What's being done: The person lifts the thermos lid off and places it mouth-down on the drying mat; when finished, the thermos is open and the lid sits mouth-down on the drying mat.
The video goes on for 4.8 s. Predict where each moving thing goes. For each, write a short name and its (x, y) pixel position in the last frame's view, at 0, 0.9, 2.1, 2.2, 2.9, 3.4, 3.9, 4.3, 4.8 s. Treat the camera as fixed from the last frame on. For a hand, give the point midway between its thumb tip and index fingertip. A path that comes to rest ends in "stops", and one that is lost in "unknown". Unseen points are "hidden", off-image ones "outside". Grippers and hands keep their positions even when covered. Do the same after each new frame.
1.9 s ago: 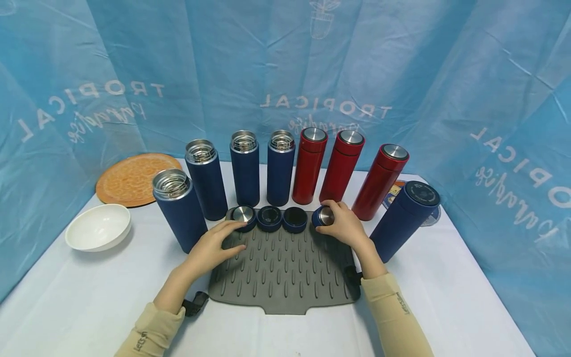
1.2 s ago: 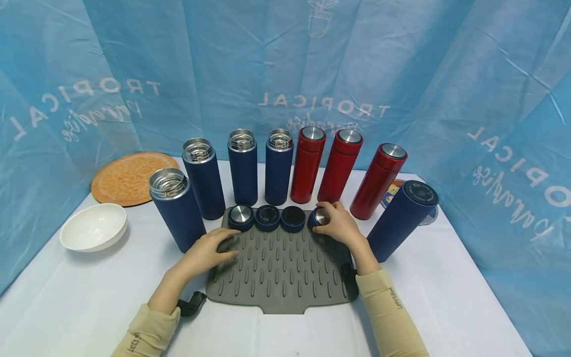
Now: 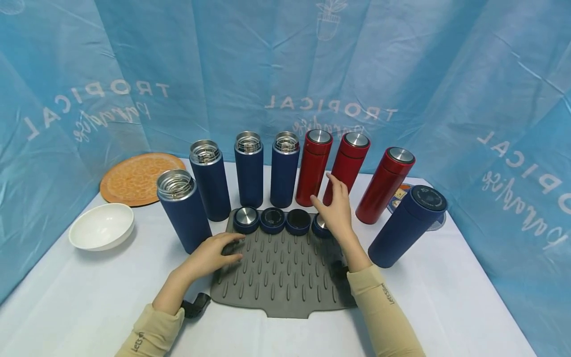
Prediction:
glossy red thermos: (313, 173) (313, 171) (323, 175) (326, 179) (320, 220) (318, 234) stops
glossy red lid with steel top: (319, 140) (319, 140) (336, 140) (335, 141) (281, 200) (269, 224) (264, 226) (264, 228) (262, 232)
left hand: (238, 244) (239, 245) (239, 245) (239, 245) (240, 243) (260, 213) (263, 213) (263, 214) (258, 214)
right hand: (313, 185) (311, 161) (316, 163) (318, 166) (294, 210) (287, 229) (281, 232) stops

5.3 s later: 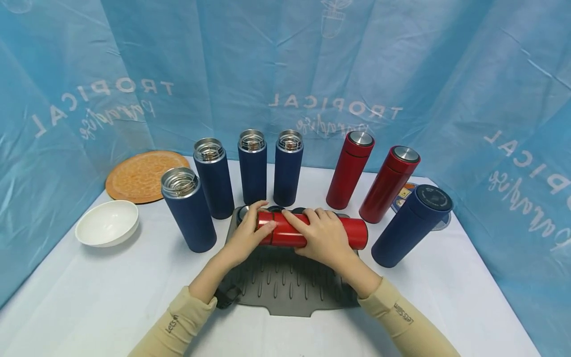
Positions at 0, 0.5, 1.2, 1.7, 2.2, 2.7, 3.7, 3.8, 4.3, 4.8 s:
glossy red lid with steel top: (265, 227) (269, 230) (269, 228) (267, 228) (268, 228) (266, 228) (262, 228) (261, 227) (258, 228) (241, 227)
left hand: (267, 212) (264, 230) (264, 217) (266, 213) (264, 227) (262, 216) (258, 218) (258, 218) (252, 219) (242, 220)
right hand: (284, 230) (286, 231) (284, 230) (282, 230) (283, 230) (283, 230) (281, 231) (280, 231) (278, 230) (294, 215)

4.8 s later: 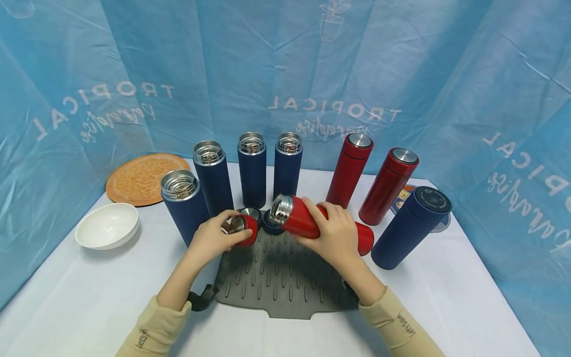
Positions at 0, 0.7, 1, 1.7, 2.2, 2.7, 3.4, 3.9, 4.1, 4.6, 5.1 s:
glossy red thermos: (323, 225) (333, 203) (337, 193) (318, 178) (314, 177) stops
glossy red lid with steel top: (241, 229) (242, 255) stops
left hand: (241, 223) (242, 252) stops
right hand: (293, 217) (320, 194) (330, 183) (312, 169) (310, 166) (315, 161) (337, 162) (351, 161) (348, 160) (344, 163) (337, 162)

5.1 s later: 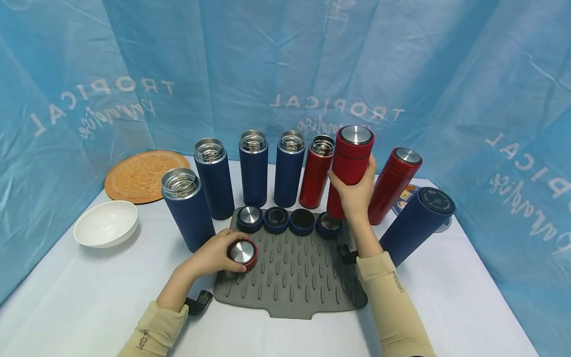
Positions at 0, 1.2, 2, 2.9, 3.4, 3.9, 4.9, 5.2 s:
matte red thermos: (347, 178) (326, 226) (326, 228) (320, 233) (320, 233) (320, 234) (322, 233) (330, 228)
matte red lid with steel top: (355, 141) (272, 225) (270, 221) (266, 221) (267, 221) (268, 221) (269, 222) (274, 220)
left hand: (242, 253) (268, 225) (270, 217) (268, 205) (268, 205) (269, 205) (270, 205) (277, 207)
right hand: (340, 161) (288, 225) (287, 225) (282, 228) (282, 228) (283, 227) (284, 226) (290, 223)

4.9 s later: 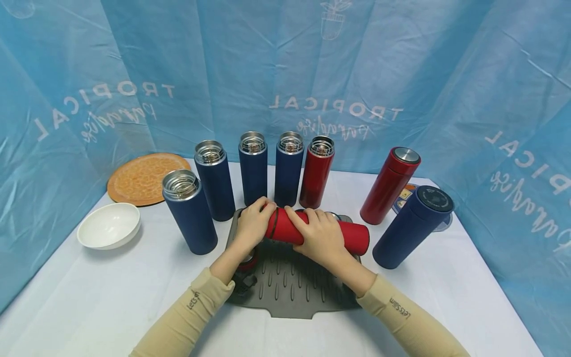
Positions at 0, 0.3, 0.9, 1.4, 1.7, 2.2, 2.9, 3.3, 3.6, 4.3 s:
matte red thermos: (321, 232) (329, 227) (331, 228) (329, 228) (329, 228) (329, 229) (329, 229) (333, 229) (332, 231) (331, 234)
matte red lid with steel top: (269, 222) (274, 220) (275, 226) (274, 226) (273, 226) (274, 226) (275, 228) (278, 225) (277, 228) (276, 231)
left hand: (270, 205) (277, 207) (274, 226) (273, 225) (272, 224) (272, 223) (273, 220) (276, 225) (273, 232) (272, 234)

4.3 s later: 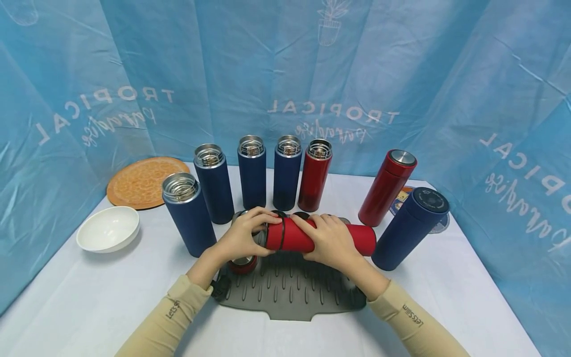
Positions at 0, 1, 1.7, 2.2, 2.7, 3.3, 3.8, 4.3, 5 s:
left hand: (271, 236) (272, 233) (271, 231) (271, 229) (271, 236) (268, 232) (267, 220) (269, 228) (268, 225)

